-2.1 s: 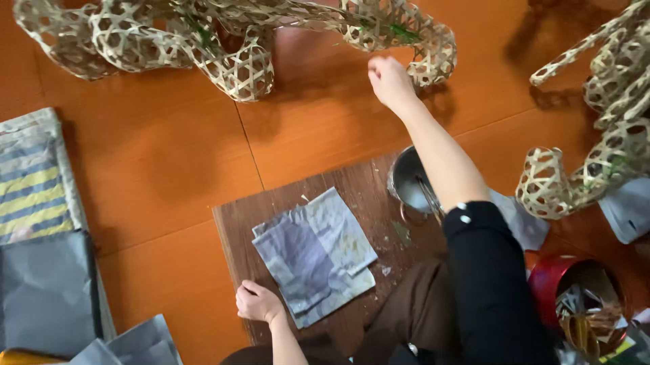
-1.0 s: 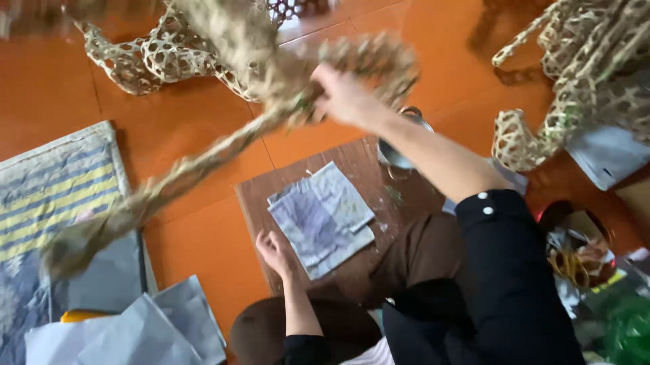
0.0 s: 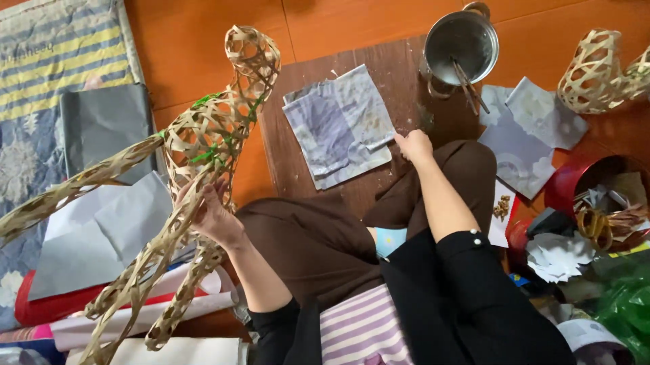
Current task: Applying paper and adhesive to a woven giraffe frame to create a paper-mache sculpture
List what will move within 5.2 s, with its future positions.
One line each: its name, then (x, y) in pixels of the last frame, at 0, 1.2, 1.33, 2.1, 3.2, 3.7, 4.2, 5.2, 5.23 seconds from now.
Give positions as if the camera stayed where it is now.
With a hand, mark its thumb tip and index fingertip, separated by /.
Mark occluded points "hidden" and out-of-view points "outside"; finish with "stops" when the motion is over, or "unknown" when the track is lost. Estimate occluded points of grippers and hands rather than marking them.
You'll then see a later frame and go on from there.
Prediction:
woven bamboo giraffe frame: (201, 157) (216, 150) (220, 149) (268, 152) (277, 164) (269, 160) (268, 164) stops
grey-lilac paper sheet: (337, 122) (352, 126) (351, 129) (416, 106) (333, 151) (324, 155) (321, 160) (319, 137) (318, 138)
left hand: (204, 182)/(191, 182) (229, 181)/(215, 175) (230, 177)/(220, 171) (299, 164)/(282, 151) (251, 154)/(266, 139) (291, 145)/(286, 147) (292, 147)/(290, 150) (283, 144)/(277, 141) (283, 144)/(277, 140)
right hand: (392, 133)/(401, 150) (334, 105)/(326, 99) (334, 109)/(331, 109) (430, 81)/(431, 69) (317, 194)/(306, 165) (326, 195)/(302, 161) (402, 122)/(399, 121) (378, 114)/(383, 82) (378, 114)/(385, 81)

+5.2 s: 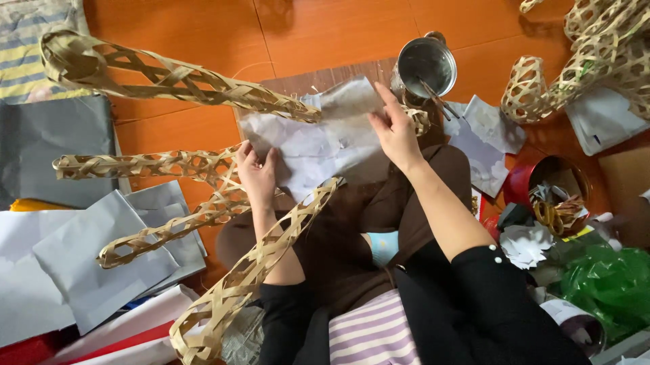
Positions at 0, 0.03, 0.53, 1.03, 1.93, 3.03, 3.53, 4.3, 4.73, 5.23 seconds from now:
grey-lilac paper sheet: (315, 140) (314, 141) (306, 148) (303, 153) (307, 150) (317, 151) (311, 150) (303, 153) (293, 158) (300, 157)
left hand: (274, 151)/(267, 148) (274, 151)/(267, 148) (275, 151)/(268, 154) (262, 182)/(267, 176) (289, 193)/(276, 184) (298, 143)/(297, 122) (296, 130)/(296, 143) (287, 130)/(286, 138) (248, 129)/(250, 135) (280, 136)/(279, 139)
right hand: (370, 117)/(376, 86) (370, 117)/(377, 85) (328, 154)/(324, 135) (318, 165)/(308, 122) (316, 171)/(309, 126) (312, 169)/(309, 127) (310, 171)/(306, 128) (311, 170)/(307, 128) (316, 171)/(312, 133) (322, 164)/(315, 126)

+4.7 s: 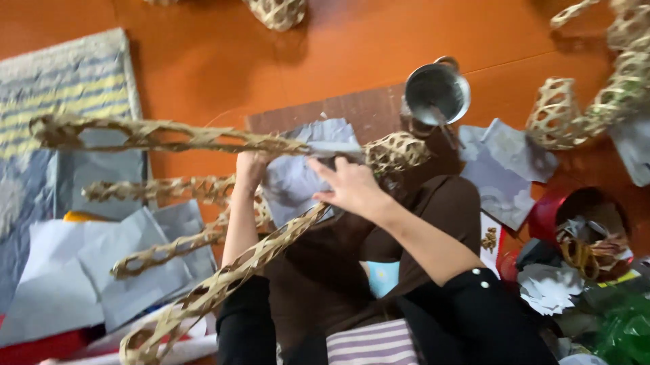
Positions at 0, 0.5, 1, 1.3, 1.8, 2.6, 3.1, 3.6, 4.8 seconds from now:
woven bamboo giraffe frame: (264, 188) (261, 184) (264, 177) (266, 181) (261, 184) (259, 181) (261, 184) (262, 199) (280, 201)
grey-lilac paper sheet: (300, 180) (303, 181) (305, 159) (296, 155) (290, 152) (293, 155) (291, 155) (302, 192) (333, 193)
left hand: (264, 150)/(265, 155) (289, 158)/(289, 161) (289, 154)/(293, 140) (311, 199)/(293, 161) (306, 182)/(300, 162) (342, 190)/(318, 176) (299, 186)/(305, 188) (284, 184)/(282, 180) (339, 188)/(331, 167)
right hand: (312, 198)/(310, 161) (319, 191)/(314, 154) (310, 175)/(309, 136) (307, 166)/(305, 128) (304, 159)/(300, 121) (301, 159)/(303, 120) (304, 165)/(306, 124) (327, 193)/(320, 164) (359, 160)/(363, 142)

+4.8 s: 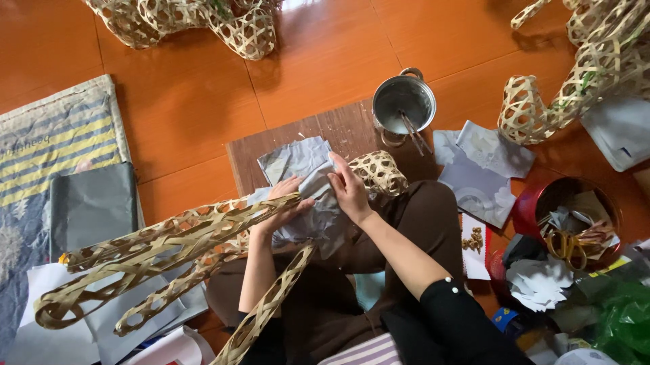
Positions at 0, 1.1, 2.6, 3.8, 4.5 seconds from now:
woven bamboo giraffe frame: (259, 221) (259, 219) (228, 212) (231, 245) (239, 228)
grey-lilac paper sheet: (310, 208) (307, 206) (237, 189) (220, 230) (227, 212)
left hand: (314, 203)/(306, 183) (309, 194)/(302, 201) (168, 208)/(198, 173) (134, 267)/(168, 224) (155, 249)/(180, 210)
right hand: (331, 174)/(332, 156) (314, 205)/(311, 186) (347, 226)/(334, 207) (290, 269)/(290, 268) (296, 273)/(295, 252)

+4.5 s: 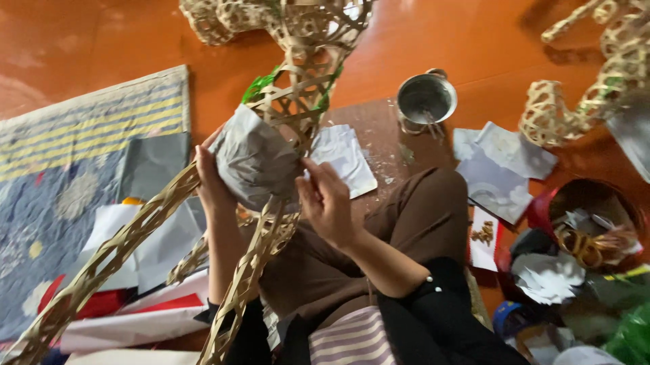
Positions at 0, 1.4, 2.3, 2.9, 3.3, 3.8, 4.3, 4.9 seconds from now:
woven bamboo giraffe frame: (262, 177) (226, 167) (276, 165) (250, 119) (243, 122) stops
grey-lilac paper sheet: (254, 157) (187, 131) (250, 169) (224, 119) stops
pair of glue chopsticks: (433, 124) (433, 124) (433, 124) (433, 124) (433, 124) (435, 119) (415, 120) (408, 120)
left hand: (200, 143)/(220, 128) (186, 135)/(215, 126) (214, 179)/(232, 176) (240, 178)/(252, 171) (253, 173)/(264, 184) (330, 218)/(316, 218) (329, 215)/(321, 213) (320, 211)/(320, 211)
right hand: (296, 180)/(297, 165) (318, 174)/(309, 150) (342, 200)/(324, 198) (282, 154)/(281, 156) (360, 204)/(359, 197) (427, 146)/(432, 132) (418, 144)/(416, 142) (408, 149)/(406, 143)

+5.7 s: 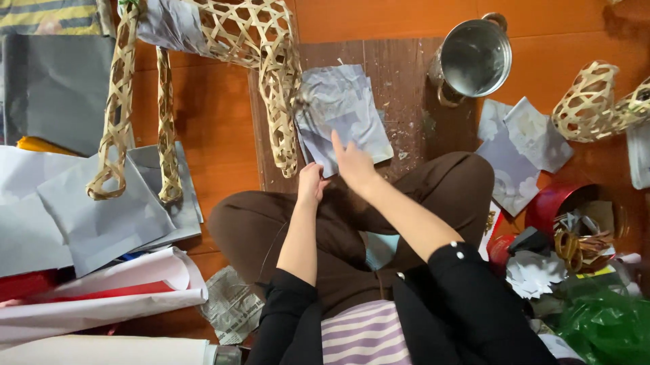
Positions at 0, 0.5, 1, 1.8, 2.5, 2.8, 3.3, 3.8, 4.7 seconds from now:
grey-lilac paper sheet: (341, 117) (341, 117) (341, 117) (341, 117) (341, 117) (341, 117) (347, 109) (354, 113) (377, 97)
pair of glue chopsticks: (316, 122) (389, 165) (373, 132) (501, 93) (497, 85) stops
left hand: (324, 166)/(319, 162) (325, 167)/(323, 161) (325, 162)/(320, 159) (326, 166)/(325, 163) (331, 166)/(318, 158) (341, 160)/(330, 148) (344, 151)/(341, 146) (348, 144)/(349, 139) (264, 148)/(280, 158)
right hand: (349, 155)/(338, 133) (398, 198)/(402, 183) (388, 159)/(391, 157) (545, 106)/(541, 97) (497, 203)/(499, 202) (497, 176)/(505, 173) outside (351, 170)/(357, 149) (440, 92)/(440, 87)

